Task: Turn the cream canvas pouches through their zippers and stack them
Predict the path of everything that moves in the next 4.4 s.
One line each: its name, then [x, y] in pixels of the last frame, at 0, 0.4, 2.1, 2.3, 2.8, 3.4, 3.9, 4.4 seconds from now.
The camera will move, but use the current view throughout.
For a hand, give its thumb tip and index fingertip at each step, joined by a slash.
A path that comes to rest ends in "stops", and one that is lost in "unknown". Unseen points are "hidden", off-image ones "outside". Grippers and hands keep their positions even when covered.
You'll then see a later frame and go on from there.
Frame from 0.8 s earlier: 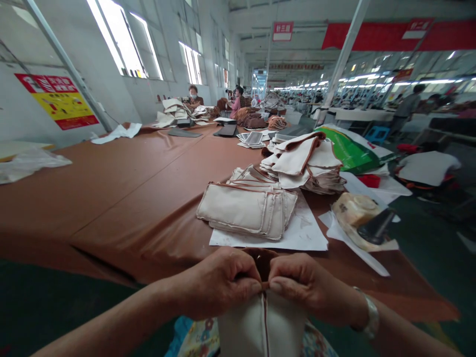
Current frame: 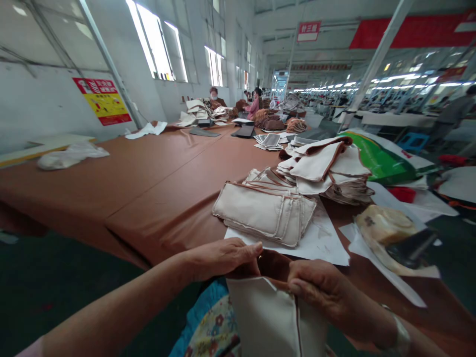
cream canvas pouch with brown trim: [275, 315] [277, 324] [268, 322] [244, 283] [291, 141] hidden hidden hidden
cream canvas pouch with brown trim: [249, 209] [249, 209] [249, 209] [249, 209] [249, 209] [242, 207] [242, 263] [249, 300]
left hand: [263, 244]/[260, 290] [275, 292]/[253, 302] [251, 288]/[237, 304] unknown
right hand: [291, 286]/[301, 303] [288, 292]/[300, 311] [284, 269]/[279, 262] [260, 309]/[249, 261] [312, 155]/[304, 161] [264, 198]/[264, 197] [248, 272]/[241, 259] [266, 295]/[252, 291]

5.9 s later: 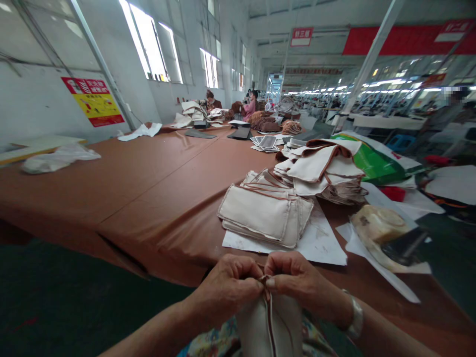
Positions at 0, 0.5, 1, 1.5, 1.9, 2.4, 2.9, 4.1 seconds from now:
cream canvas pouch with brown trim: [269, 321] [269, 322] [267, 334] [274, 333] [273, 330] [270, 332] [270, 327] [273, 330]
left hand: [261, 292]/[267, 297] [267, 287]/[263, 300] [271, 287]/[257, 306] [274, 298]/[263, 311] [273, 294]/[259, 307] [273, 276]/[267, 308] [279, 298]/[277, 304] [289, 309]/[275, 314]
right hand: [263, 285]/[271, 288] [267, 283]/[267, 285] [278, 299]/[269, 307] [278, 293]/[285, 314] [280, 281]/[280, 307] [274, 298]/[284, 310] [297, 300]/[285, 294] [285, 299]/[295, 316]

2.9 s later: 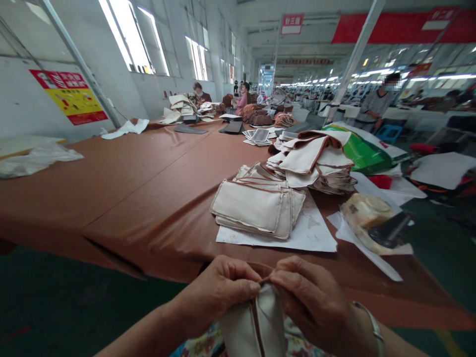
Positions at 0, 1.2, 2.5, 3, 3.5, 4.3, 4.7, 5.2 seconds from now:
cream canvas pouch with brown trim: [254, 321] [256, 326] hidden [210, 292] [228, 292] [252, 291] [251, 276] [239, 282]
left hand: [266, 291]/[265, 297] [274, 302]/[261, 307] unknown
right hand: [284, 292]/[272, 286] [271, 291]/[281, 307] unknown

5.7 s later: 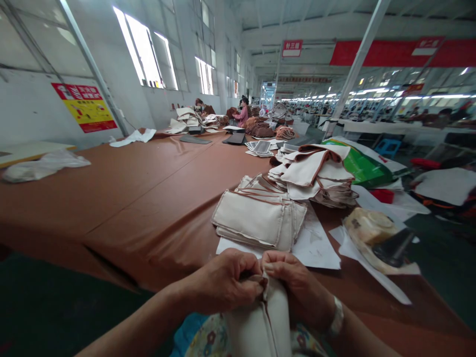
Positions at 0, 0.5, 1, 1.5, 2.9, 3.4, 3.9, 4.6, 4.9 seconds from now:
cream canvas pouch with brown trim: [260, 319] [266, 327] [264, 333] [267, 348] [264, 332] [253, 198] [296, 152] stops
cream canvas pouch with brown trim: [248, 217] [248, 217] [248, 217] [248, 217] [248, 217] [248, 217] [247, 215] [244, 302] [270, 334]
left hand: [258, 287]/[255, 293] [264, 289]/[256, 299] [263, 277]/[258, 305] [274, 300]/[258, 314] [266, 297]/[248, 321] unknown
right hand: [266, 268]/[271, 275] [264, 285]/[266, 283] [277, 300]/[271, 303] [279, 310]/[273, 317] [270, 296]/[265, 291] [299, 174]/[288, 182] [272, 206]/[273, 205] [259, 302]/[255, 288] [284, 277]/[262, 268]

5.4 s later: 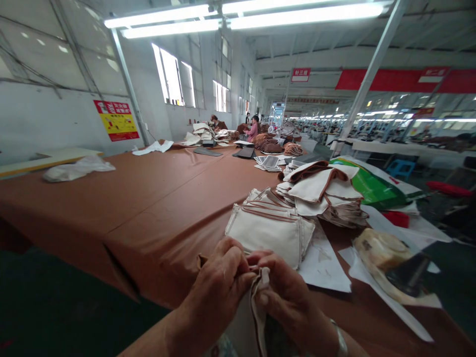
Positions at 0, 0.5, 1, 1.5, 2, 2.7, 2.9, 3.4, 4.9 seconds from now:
cream canvas pouch with brown trim: [247, 317] [254, 328] [255, 344] [264, 342] [265, 346] [267, 351] [267, 352] outside [260, 342]
left hand: [253, 273]/[244, 284] [248, 287]/[253, 280] [253, 305]/[257, 313] [258, 303]/[259, 312] [255, 302]/[255, 313] [253, 304]/[258, 318] [254, 300]/[255, 317] [271, 301]/[254, 319] [244, 307]/[234, 312]
right hand: [264, 295]/[258, 279] [258, 302]/[270, 295] [266, 298]/[273, 311] [267, 288]/[270, 302] [262, 301]/[270, 311] [262, 307]/[268, 306] [265, 305]/[269, 309] [278, 317]/[273, 327] [284, 298]/[303, 311]

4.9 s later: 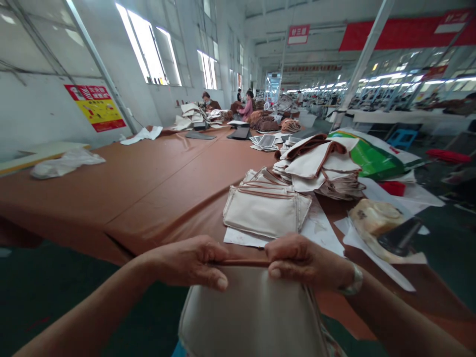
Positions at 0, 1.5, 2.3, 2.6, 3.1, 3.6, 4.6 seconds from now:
cream canvas pouch with brown trim: [251, 309] [265, 302] [262, 304] [262, 306] [264, 316] [263, 309] [262, 314]
left hand: [233, 283]/[225, 287] [263, 284]/[263, 286] [262, 268]/[253, 285] [262, 279]/[259, 286] [252, 278]/[253, 283] [263, 278]/[258, 283] [266, 276]/[259, 286]
right hand: [272, 272]/[292, 281] [269, 269]/[272, 285] [266, 274]/[270, 285] [265, 269]/[268, 282] [269, 277]/[266, 284] [265, 276]/[270, 283] [277, 287]/[267, 294]

